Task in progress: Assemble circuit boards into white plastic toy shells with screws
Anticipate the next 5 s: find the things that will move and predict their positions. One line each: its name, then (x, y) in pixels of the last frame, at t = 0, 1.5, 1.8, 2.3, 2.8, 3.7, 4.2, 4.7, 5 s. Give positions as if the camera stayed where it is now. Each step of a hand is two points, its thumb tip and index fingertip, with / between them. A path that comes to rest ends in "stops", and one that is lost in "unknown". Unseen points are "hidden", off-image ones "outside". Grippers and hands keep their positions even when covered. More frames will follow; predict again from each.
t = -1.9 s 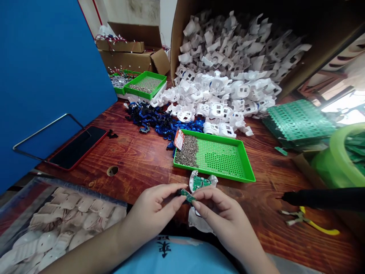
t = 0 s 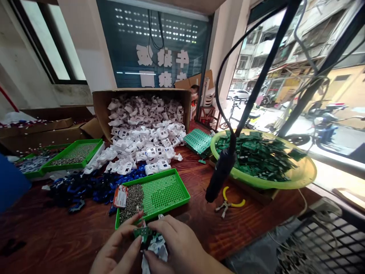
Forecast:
small green circuit board with black bracket: (143, 233) (153, 267) (151, 266) (147, 272) outside outside (161, 261) (163, 259) (159, 260)
white plastic toy shell with wired board: (155, 245) (155, 255) (153, 257) (151, 258) outside outside (163, 251) stops
black electric screwdriver: (222, 171) (222, 171) (222, 171) (222, 171) (222, 171) (222, 171) (222, 171) (237, 177) (246, 181)
right hand: (151, 253)/(147, 228) outside/(155, 262) outside/(154, 263) outside/(152, 262) outside/(147, 271) outside (184, 267)/(176, 249) unknown

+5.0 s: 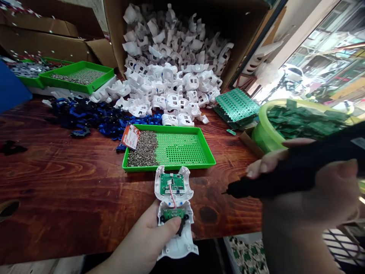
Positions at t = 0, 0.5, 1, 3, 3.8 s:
black electric screwdriver: (302, 167) (223, 92) (219, 93) (272, 199) (270, 132)
left hand: (185, 213)/(186, 206) (181, 208)/(182, 205) (183, 210)/(182, 199) (180, 208)/(176, 184) (182, 211)/(184, 200)
right hand: (325, 154)/(290, 142) (203, 99)/(201, 103) (193, 101)/(193, 104) unknown

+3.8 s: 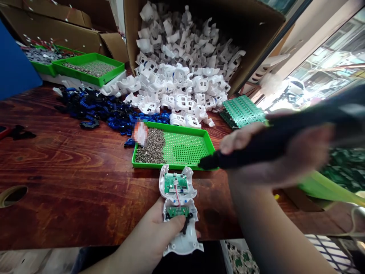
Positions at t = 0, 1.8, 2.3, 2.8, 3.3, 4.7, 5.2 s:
black electric screwdriver: (279, 141) (287, 160) (270, 148) (275, 150) (242, 92) hidden hidden
left hand: (191, 211)/(191, 200) (193, 219)/(187, 200) (192, 217)/(185, 198) (194, 221)/(185, 196) (190, 213)/(187, 197) (190, 222)/(187, 205) (190, 221)/(184, 192)

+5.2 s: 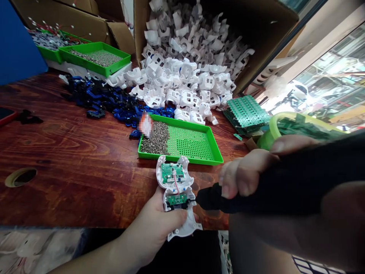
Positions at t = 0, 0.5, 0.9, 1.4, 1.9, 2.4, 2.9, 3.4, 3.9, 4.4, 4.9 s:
small green circuit board with black bracket: (177, 199) (177, 199) (177, 199) (175, 200) (180, 201) (180, 202) (180, 203) (180, 204) (180, 206) stops
white plastic toy shell with wired board: (177, 193) (177, 192) (177, 192) (176, 193) (180, 194) (181, 195) (181, 196) (181, 196) (182, 198) stops
black electric screwdriver: (294, 184) (281, 192) (280, 191) (283, 188) (273, 108) (227, 85) (225, 87) (258, 81) (268, 127) (263, 131) (262, 130)
left hand: (194, 210)/(188, 183) (194, 201)/(189, 183) (193, 200)/(187, 184) (191, 199)/(185, 184) (196, 205)/(191, 190) (195, 213)/(192, 192) (193, 213)/(188, 188) (193, 212)/(188, 187) (192, 217)/(189, 189) (194, 220)/(193, 195) (191, 224)/(194, 196)

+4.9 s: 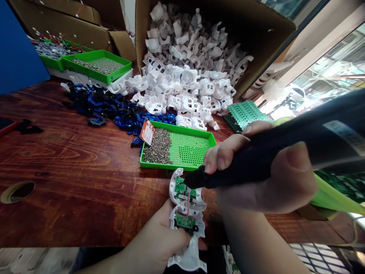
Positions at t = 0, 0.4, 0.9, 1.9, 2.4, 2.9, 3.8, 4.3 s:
black electric screwdriver: (277, 151) (270, 150) (276, 157) (223, 101) (223, 101) hidden hidden hidden
left hand: (198, 241)/(198, 208) (200, 237)/(196, 204) (203, 243)/(197, 204) (192, 247)/(200, 211) (197, 246)/(199, 205) (205, 243)/(198, 200) (195, 247)/(199, 204) (196, 244)/(197, 201)
right hand: (295, 141)/(257, 135) (286, 137)/(249, 137) unknown

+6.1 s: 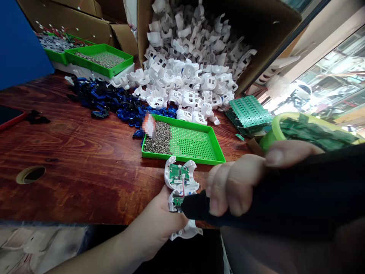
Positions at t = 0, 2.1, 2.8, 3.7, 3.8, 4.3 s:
small green circuit board with black bracket: (177, 202) outside outside hidden hidden hidden
white plastic toy shell with wired board: (182, 193) outside outside outside outside outside
black electric screwdriver: (282, 198) outside stops
left hand: (199, 220)/(190, 171) outside outside/(192, 243) outside/(209, 257) outside/(212, 265) outside

